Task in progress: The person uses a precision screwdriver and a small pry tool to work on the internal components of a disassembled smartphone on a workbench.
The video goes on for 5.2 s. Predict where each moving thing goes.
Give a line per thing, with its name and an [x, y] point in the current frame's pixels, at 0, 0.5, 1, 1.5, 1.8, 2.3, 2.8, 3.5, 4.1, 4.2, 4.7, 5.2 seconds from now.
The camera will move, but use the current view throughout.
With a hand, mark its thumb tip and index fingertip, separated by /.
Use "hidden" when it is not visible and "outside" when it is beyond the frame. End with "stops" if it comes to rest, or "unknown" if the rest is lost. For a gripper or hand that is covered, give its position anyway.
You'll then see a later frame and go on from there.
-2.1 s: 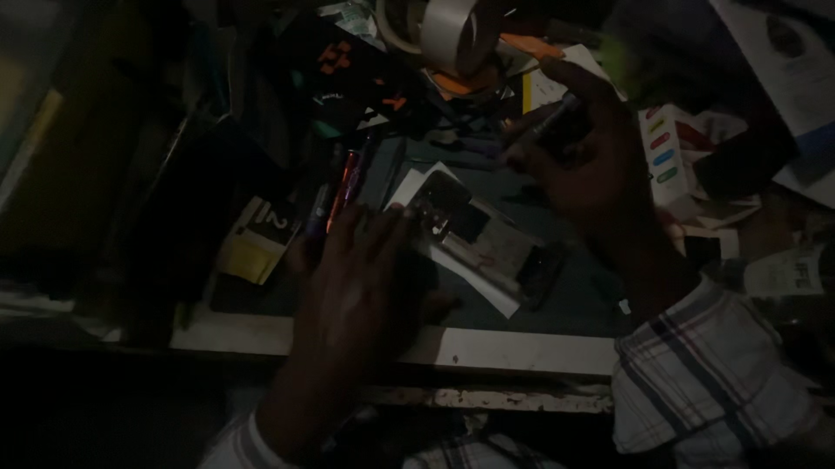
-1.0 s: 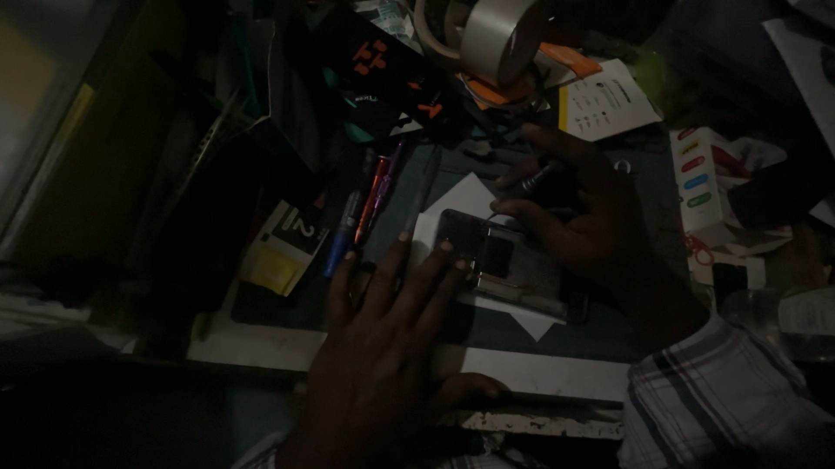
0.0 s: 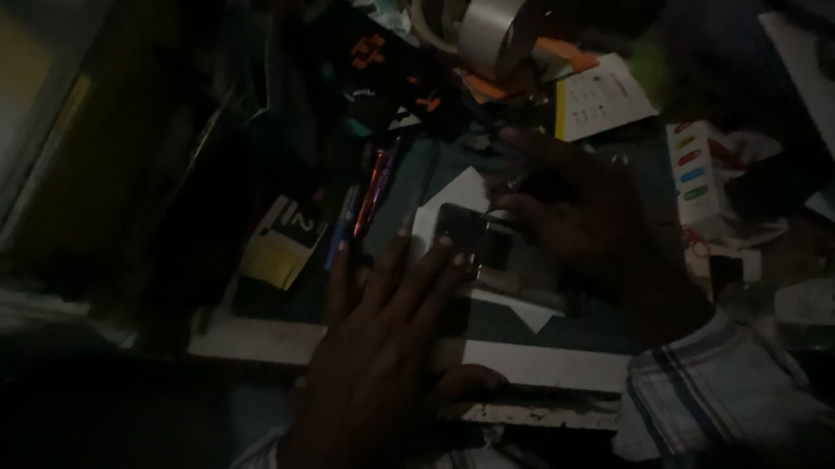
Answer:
silver precision screwdriver: [522, 181] [523, 180] [530, 181] [530, 183] [526, 182] [779, 182] [706, 306] [671, 274] [565, 283] [562, 285] [557, 290] [550, 297]
left hand: [497, 374]/[463, 259] [493, 366]/[450, 240] [493, 354]/[436, 246] [487, 347]/[437, 257] [487, 345]/[444, 250] [483, 338]/[438, 247] [475, 339]/[440, 245] [465, 332]/[444, 260] [474, 311]/[453, 273] [473, 314]/[453, 281] [466, 318]/[459, 290] [464, 327]/[463, 288]
right hand: [501, 205]/[506, 129] [502, 201]/[515, 135] [509, 199]/[527, 131] [509, 206]/[525, 144] [507, 209]/[515, 148] [716, 206]/outside [670, 299]/[734, 251] [651, 276]/[714, 235] [543, 295]/[595, 249] [535, 296]/[594, 256] [532, 303]/[588, 252] [531, 308]/[584, 254]

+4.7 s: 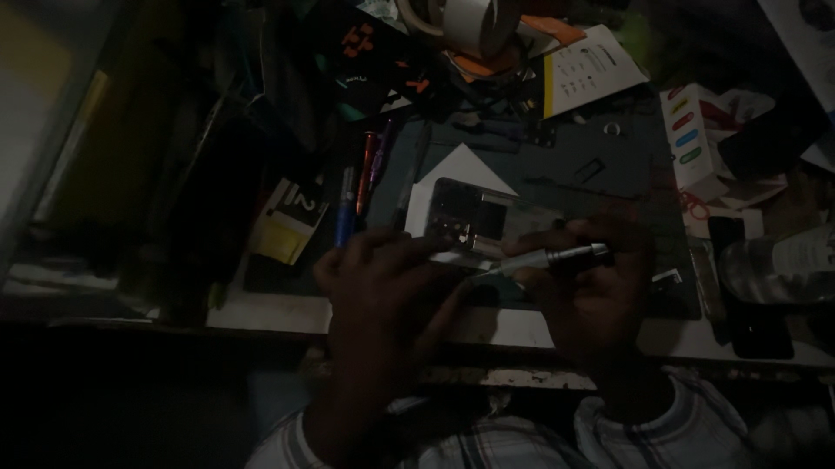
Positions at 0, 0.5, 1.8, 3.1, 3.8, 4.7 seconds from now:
silver precision screwdriver: [545, 259] [539, 265] [534, 280] [555, 259] [504, 222] [502, 217]
left hand: [463, 293]/[455, 268] [462, 303]/[459, 266] [460, 302]/[457, 281] [467, 305]/[441, 260] [452, 293]/[430, 254] [456, 291]/[431, 246]
right hand: [523, 274]/[571, 220] [522, 279]/[566, 221] [535, 289]/[568, 239] [560, 270]/[590, 228] [482, 244]/[491, 178] [481, 241]/[479, 176]

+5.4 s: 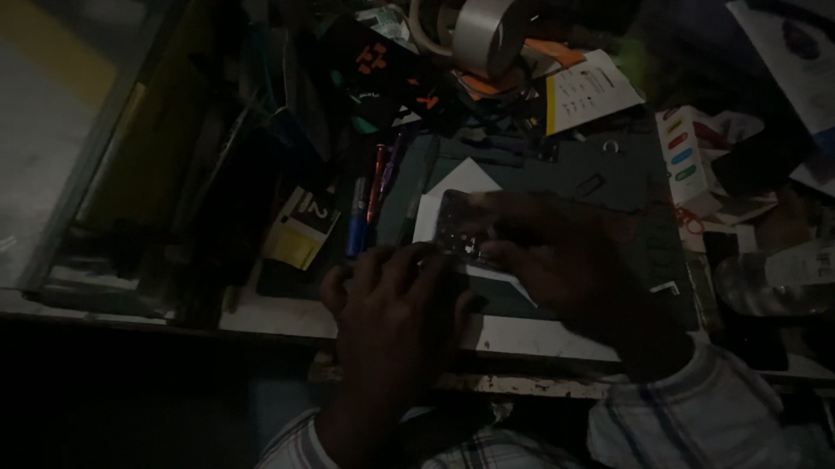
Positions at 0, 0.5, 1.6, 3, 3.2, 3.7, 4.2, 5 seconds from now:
silver precision screwdriver: [511, 232] [510, 231] [511, 222] [694, 268] [694, 268] [680, 265] [668, 267] [669, 267]
left hand: [467, 298]/[444, 255] [470, 301]/[444, 254] [467, 297]/[443, 252] [498, 327]/[473, 259] [493, 327]/[474, 257] [564, 307]/[567, 268] [572, 294]/[574, 266] [574, 298]/[571, 287]
right hand: [487, 259]/[476, 202] [485, 251]/[484, 200] [492, 251]/[492, 196] [670, 265]/[713, 219] [665, 266]/[730, 222] [666, 262]/[738, 222] [658, 268]/[729, 219] [651, 266]/[718, 215]

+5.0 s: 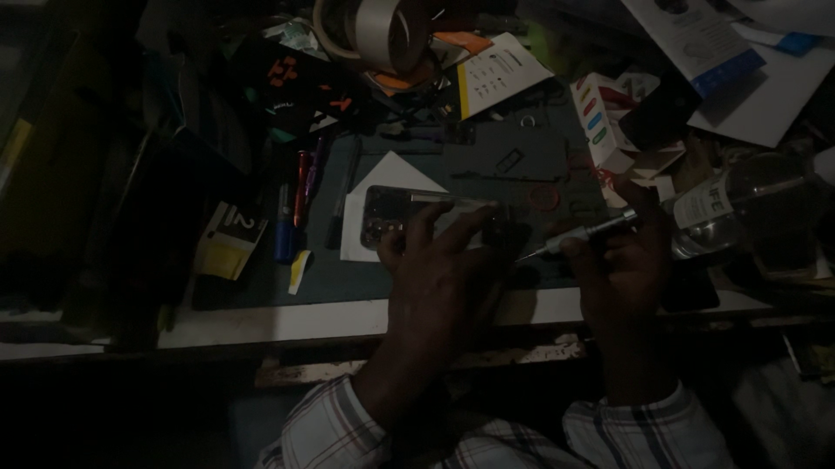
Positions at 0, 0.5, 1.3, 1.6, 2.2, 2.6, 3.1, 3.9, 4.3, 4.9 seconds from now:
silver precision screwdriver: [582, 236] [583, 237] [583, 244] [590, 245] [583, 247] stops
right hand: [566, 238]/[615, 180] [569, 245]/[623, 187] [573, 254]/[616, 200] [580, 249]/[604, 211] [576, 255]/[629, 196] [570, 257]/[620, 196] [581, 251]/[643, 196] [580, 256]/[639, 201] stops

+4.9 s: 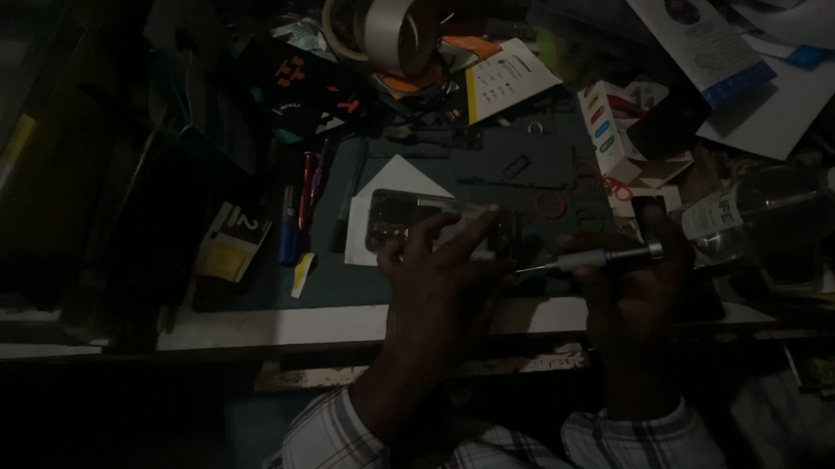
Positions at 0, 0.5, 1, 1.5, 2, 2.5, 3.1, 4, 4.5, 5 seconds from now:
silver precision screwdriver: [594, 259] [598, 247] [439, 137] [391, 137] [382, 151] [381, 151] [386, 156] [383, 157] [409, 146] [398, 185]
left hand: [506, 291]/[506, 277] [491, 293]/[496, 267] [410, 315]/[401, 278] [404, 322]/[403, 293] [404, 321]/[398, 293] [405, 324]/[406, 293] [404, 324]/[406, 310] [407, 321]/[408, 293] [405, 327]/[402, 296] [353, 284]/[365, 267]
right hand: [582, 265]/[648, 212] [588, 249]/[656, 202] [420, 169]/[425, 90] [377, 179]/[369, 99] [371, 182]/[354, 110] [376, 183]/[358, 108] [380, 184]/[364, 112] [376, 187]/[363, 121] [390, 171]/[397, 88] [390, 228]/[389, 118]

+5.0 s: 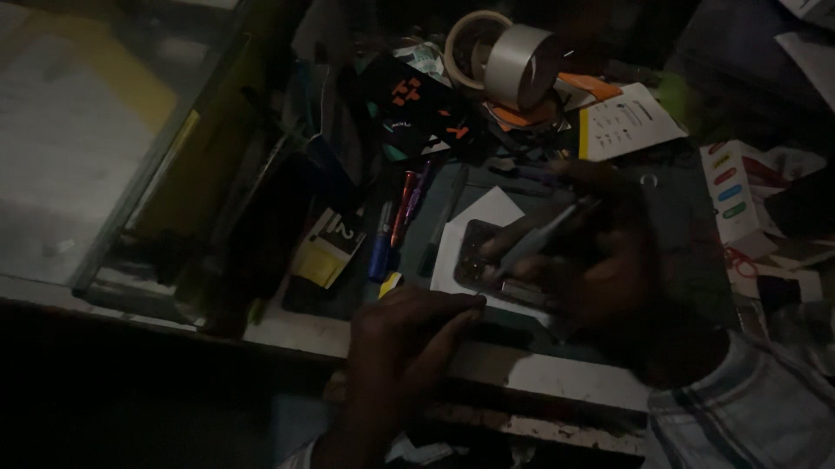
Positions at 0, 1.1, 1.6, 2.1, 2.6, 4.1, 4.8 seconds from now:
silver precision screwdriver: [545, 232] [520, 258] [511, 262] [515, 231] [491, 246] [474, 252] [479, 255]
left hand: [468, 313]/[479, 298] [465, 314]/[475, 301] [465, 318]/[474, 307] [493, 360]/[487, 333] [506, 355]/[491, 304] [514, 357]/[490, 307] [520, 355]/[501, 301]
right hand: [528, 272]/[549, 167] [504, 293]/[510, 211] [496, 307]/[499, 215] [498, 263]/[517, 176] [481, 277]/[476, 206] [474, 278]/[458, 224] [469, 277]/[450, 225]

